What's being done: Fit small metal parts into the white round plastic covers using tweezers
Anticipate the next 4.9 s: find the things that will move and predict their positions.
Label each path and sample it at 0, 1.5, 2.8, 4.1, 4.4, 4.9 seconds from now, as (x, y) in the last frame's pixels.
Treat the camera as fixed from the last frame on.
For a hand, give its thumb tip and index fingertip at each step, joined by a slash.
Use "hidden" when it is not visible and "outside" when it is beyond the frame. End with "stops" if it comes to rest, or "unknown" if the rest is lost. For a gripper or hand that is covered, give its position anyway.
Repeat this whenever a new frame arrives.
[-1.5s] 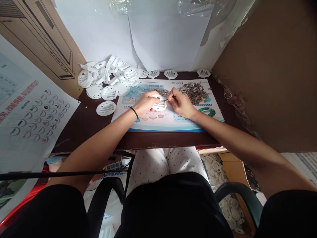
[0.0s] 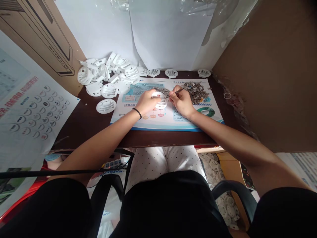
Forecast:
dark metal tweezers: (176, 93) (176, 93) (172, 95) (173, 94) (173, 95) (181, 88)
left hand: (159, 100)/(158, 99) (159, 99)/(159, 97) (159, 99)/(161, 97) (158, 99)/(160, 98) (158, 99)/(161, 98) (159, 94)/(158, 92)
right hand: (168, 91)/(172, 98) (169, 92)/(171, 101) (164, 95)/(170, 102) (164, 94)/(170, 101) (164, 95)/(171, 100) (176, 83)/(171, 92)

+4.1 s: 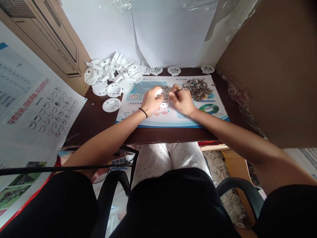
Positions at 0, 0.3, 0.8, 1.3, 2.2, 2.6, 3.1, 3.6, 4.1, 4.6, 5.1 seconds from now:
white round plastic cover: (163, 99) (163, 100) (162, 95) (165, 87) (161, 92) (163, 92) (161, 93) (161, 94) stops
dark metal tweezers: (176, 91) (176, 92) (184, 85) (179, 93) (178, 85) (178, 81) (176, 85) (172, 89) stops
left hand: (161, 97)/(163, 95) (161, 97)/(164, 95) (162, 92)/(161, 90) (161, 90)/(166, 84) (151, 80)/(166, 79) (153, 82)/(169, 86) (154, 86)/(168, 87) (154, 88)/(164, 88) (155, 87)/(163, 88) (155, 86)/(167, 87) (155, 86)/(163, 87)
right hand: (167, 92)/(173, 98) (167, 93)/(174, 98) (178, 80)/(174, 89) (173, 91)/(173, 97) unknown

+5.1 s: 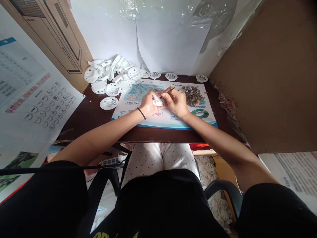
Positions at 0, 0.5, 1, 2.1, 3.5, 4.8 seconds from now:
white round plastic cover: (158, 99) (158, 97) (157, 97) (157, 99) (166, 92) (167, 93)
dark metal tweezers: (167, 93) (172, 87) (168, 91) (166, 92) hidden hidden
left hand: (152, 89)/(160, 91) (151, 86)/(164, 89) (150, 88)/(161, 92) (152, 87)/(163, 90) (155, 82)/(172, 97) (160, 86)/(172, 90)
right hand: (161, 94)/(161, 98) (168, 86)/(165, 92) (165, 91)/(164, 97) (158, 94)/(161, 101) (168, 80)/(174, 92) (173, 81)/(174, 91)

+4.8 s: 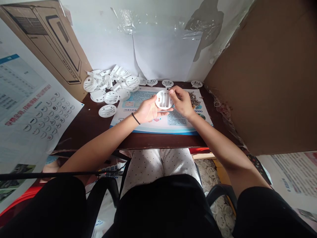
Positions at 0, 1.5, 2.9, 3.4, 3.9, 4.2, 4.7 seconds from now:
white round plastic cover: (164, 100) (163, 96) (160, 97) (157, 99) (160, 100) (162, 101) (163, 104)
left hand: (157, 93)/(169, 96) (161, 96)/(162, 89) (155, 93)/(163, 92) (150, 91)/(161, 94) (151, 91)/(164, 96) (153, 92)/(166, 100) (160, 99)/(165, 99)
right hand: (170, 89)/(171, 98) (169, 89)/(163, 98) (168, 89)/(174, 93) (172, 90)/(174, 99) (169, 106)/(170, 109) (172, 98)/(172, 105) (166, 97)/(166, 101)

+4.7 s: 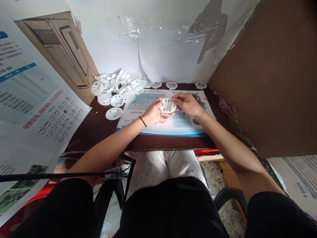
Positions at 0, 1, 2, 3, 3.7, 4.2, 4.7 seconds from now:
white round plastic cover: (168, 105) (166, 111) (165, 111) (165, 112) (160, 99) (159, 99) (163, 100)
left hand: (165, 101)/(170, 100) (162, 110)/(157, 111) (162, 108)/(165, 108) (164, 109)/(168, 106) (154, 97)/(164, 92) (155, 95)/(165, 91) (165, 97)/(163, 92)
right hand: (171, 99)/(171, 103) (167, 104)/(166, 108) (168, 102)/(168, 105) (167, 103)/(166, 105) (170, 103)/(164, 106) (170, 103)/(164, 106) (170, 98)/(169, 96)

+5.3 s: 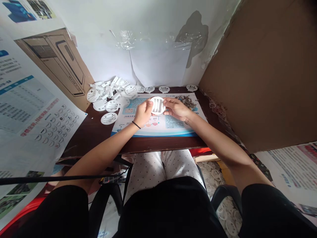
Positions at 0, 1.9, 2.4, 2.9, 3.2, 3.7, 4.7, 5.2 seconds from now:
left hand: (153, 98)/(157, 102) (135, 99)/(138, 98) (140, 100)/(142, 100) (143, 103)/(147, 103) (143, 103)/(148, 103) (143, 103)/(148, 103) (144, 103)/(149, 104) (147, 104)/(150, 103)
right hand: (160, 101)/(159, 103) (234, 178)/(221, 177) (184, 117)/(179, 119) (177, 107)/(176, 107) (177, 105)/(178, 106) (175, 102)/(176, 101) (174, 101)/(174, 99) (179, 105)/(174, 107)

